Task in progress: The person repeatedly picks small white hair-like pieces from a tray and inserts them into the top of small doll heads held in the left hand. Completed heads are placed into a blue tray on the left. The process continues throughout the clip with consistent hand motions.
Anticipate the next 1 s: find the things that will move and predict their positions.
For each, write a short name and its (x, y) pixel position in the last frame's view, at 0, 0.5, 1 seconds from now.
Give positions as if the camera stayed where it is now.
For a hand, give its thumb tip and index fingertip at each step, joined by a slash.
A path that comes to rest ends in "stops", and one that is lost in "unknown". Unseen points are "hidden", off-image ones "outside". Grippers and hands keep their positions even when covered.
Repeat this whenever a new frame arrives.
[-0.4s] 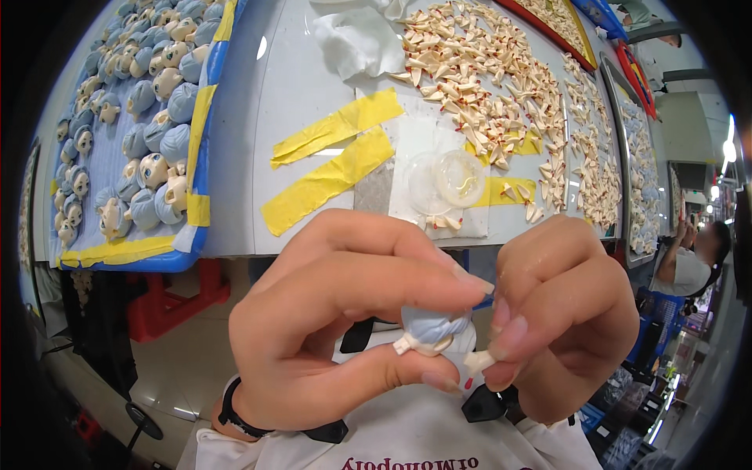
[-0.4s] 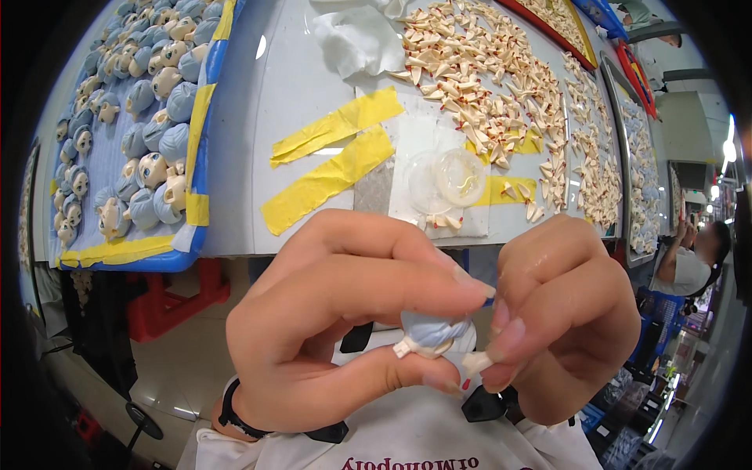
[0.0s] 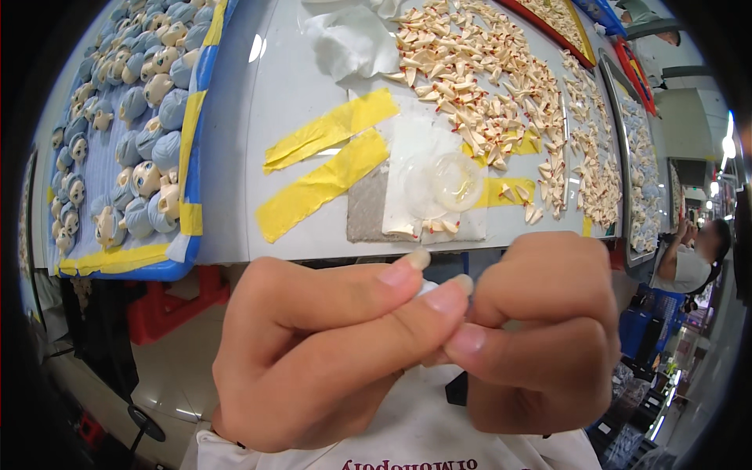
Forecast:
blue-haired doll head: (428, 289) (329, 268) (376, 284)
small cream piece with red tip: (410, 345) (316, 296) (367, 304)
left hand: (410, 324)/(435, 299) (399, 339)/(307, 219) (422, 329)/(362, 241)
right hand: (453, 315)/(471, 350) (567, 181)/(569, 168) (564, 166)/(557, 150)

